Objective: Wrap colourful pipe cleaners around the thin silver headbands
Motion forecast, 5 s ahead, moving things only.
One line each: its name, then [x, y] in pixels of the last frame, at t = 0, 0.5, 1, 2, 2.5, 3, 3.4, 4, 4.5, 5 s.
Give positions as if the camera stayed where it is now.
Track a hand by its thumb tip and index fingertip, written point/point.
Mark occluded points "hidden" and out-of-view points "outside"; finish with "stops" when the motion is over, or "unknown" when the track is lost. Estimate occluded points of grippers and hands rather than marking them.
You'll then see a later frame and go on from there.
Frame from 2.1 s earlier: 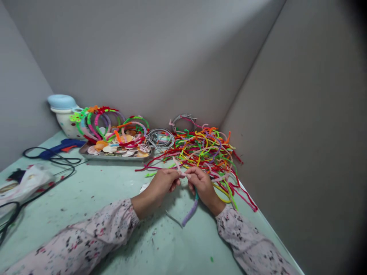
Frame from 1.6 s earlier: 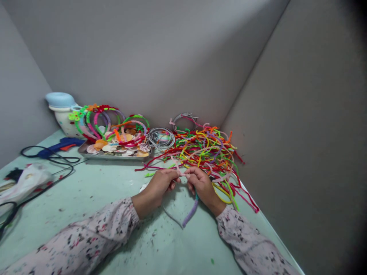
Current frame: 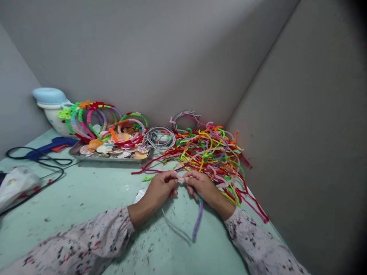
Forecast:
silver headband with purple and teal wrapping: [200, 200] [202, 201] [202, 200] [206, 202] [208, 201] [207, 202] stops
pale pink pipe cleaner: [181, 180] [180, 180] [180, 182] [182, 187] [183, 191] [182, 191] [182, 190] [182, 186] stops
left hand: [179, 181]/[181, 181] [176, 182]/[181, 183] [179, 182]/[181, 183] [185, 180]/[179, 190] [184, 183]/[178, 191] [182, 184]/[178, 189] stops

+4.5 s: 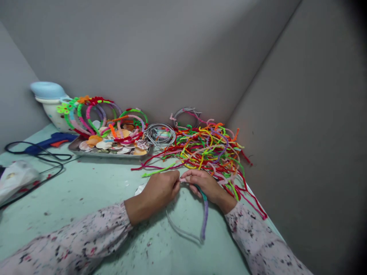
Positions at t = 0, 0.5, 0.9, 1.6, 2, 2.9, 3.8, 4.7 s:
silver headband with purple and teal wrapping: [204, 197] [204, 196] [203, 197] [202, 191] [196, 196] [200, 196] [211, 201] [202, 200]
pale pink pipe cleaner: [183, 180] [183, 180] [183, 180] [183, 174] [181, 177] [182, 180] [190, 190] [182, 176]
left hand: [178, 182]/[177, 186] [178, 181]/[177, 183] [179, 180]/[178, 182] [184, 175]/[183, 175] [180, 174]/[178, 179] [180, 179]/[180, 183] [184, 192]/[187, 193] [181, 179]/[179, 181]
right hand: [186, 178]/[181, 179] [186, 178]/[180, 179] [186, 178]/[182, 180] [189, 173]/[185, 174] [184, 174]/[182, 179] [183, 178]/[186, 183] [192, 190]/[193, 193] [188, 176]/[188, 182]

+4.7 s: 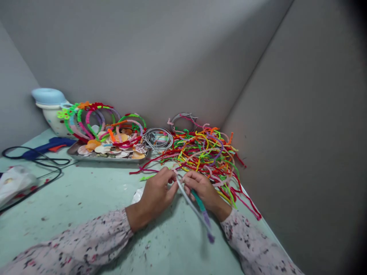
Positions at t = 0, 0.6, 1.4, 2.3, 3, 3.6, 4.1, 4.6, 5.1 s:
silver headband with purple and teal wrapping: [198, 201] [188, 201] [193, 205] [195, 202] [199, 199] [202, 196] [204, 197] [197, 193] [189, 201]
left hand: [179, 181]/[177, 184] [178, 180]/[181, 181] [177, 183]/[178, 186] [179, 183]/[177, 187] [181, 182]/[179, 188] [184, 182]/[181, 185] [186, 184]/[184, 187] [179, 180]/[181, 173] [180, 175]/[180, 178]
right hand: [185, 178]/[185, 184] [182, 178]/[181, 184] [180, 182]/[182, 190] [181, 182]/[183, 190] [182, 183]/[182, 189] [184, 183]/[183, 189] [186, 183]/[185, 192] [186, 173]/[187, 178] [181, 178]/[182, 184]

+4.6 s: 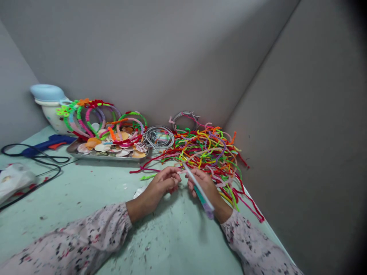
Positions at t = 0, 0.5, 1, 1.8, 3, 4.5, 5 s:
silver headband with purple and teal wrapping: [199, 195] [190, 203] [189, 201] [191, 201] [198, 200] [196, 202] [191, 205]
pale pink pipe cleaner: [182, 173] [182, 180] [181, 182] [181, 183] [179, 182] [179, 177] [180, 175]
left hand: [180, 181]/[182, 174] [181, 176]/[181, 179] [180, 179]/[181, 182] [181, 179]/[181, 182] [178, 180]/[180, 184] [177, 176]/[175, 176] [180, 178]/[181, 181]
right hand: [188, 173]/[188, 179] [182, 179]/[183, 185] [183, 179]/[183, 187] [182, 178]/[182, 186] [184, 179]/[184, 186] [184, 178]/[184, 185] [182, 179]/[182, 187]

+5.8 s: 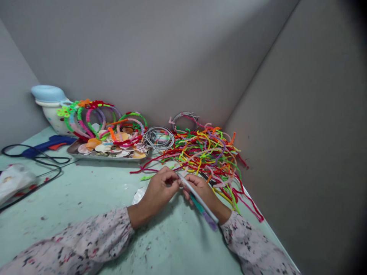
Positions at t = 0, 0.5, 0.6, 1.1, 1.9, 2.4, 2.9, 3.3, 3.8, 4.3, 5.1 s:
silver headband with purple and teal wrapping: [197, 203] [199, 202] [200, 202] [207, 201] [215, 206] [211, 202] [194, 205] [193, 205] [199, 200] [195, 196] [189, 205]
pale pink pipe cleaner: [181, 180] [181, 181] [181, 182] [185, 187] [194, 201] [189, 189] [182, 182] [181, 181] [182, 183] [182, 172] [180, 174]
left hand: [178, 181]/[181, 185] [179, 181]/[181, 184] [180, 182]/[181, 185] [182, 184]/[183, 187] [193, 201]/[193, 201] [188, 190]/[190, 184] [183, 178]/[182, 179] [180, 177]/[182, 179] [178, 180]/[181, 184] [177, 175]/[177, 175] [180, 176]/[182, 180]
right hand: [182, 180]/[183, 188] [182, 180]/[184, 187] [183, 181]/[184, 187] [186, 184]/[185, 191] [194, 201]/[193, 207] [190, 186]/[189, 192] [184, 179]/[185, 188] [184, 179]/[185, 188] [185, 181]/[185, 188] [188, 174]/[187, 180] [184, 179]/[184, 187]

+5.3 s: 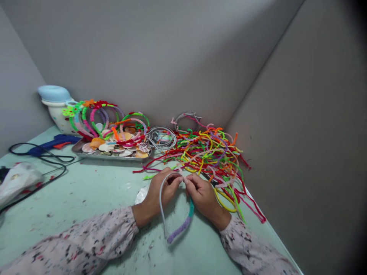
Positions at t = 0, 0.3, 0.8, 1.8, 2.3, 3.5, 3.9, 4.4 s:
silver headband with purple and teal wrapping: [192, 207] [193, 208] [193, 208] [195, 207] [203, 203] [215, 204] [214, 204] [200, 205]
pale pink pipe cleaner: [183, 176] [183, 177] [183, 176] [183, 182] [184, 183] [195, 196] [193, 197] [184, 183]
left hand: [182, 177]/[184, 181] [181, 179]/[183, 181] [182, 178]/[185, 179] [182, 180]/[184, 181] [184, 181]/[186, 184] [193, 194]/[193, 196] [191, 196]/[192, 196] [188, 183]/[184, 181]
right hand: [186, 181]/[185, 187] [186, 181]/[185, 188] [186, 182]/[184, 187] [184, 182]/[184, 188] [186, 184]/[186, 189] [193, 197]/[193, 199] [192, 197]/[191, 200] [185, 182]/[187, 188]

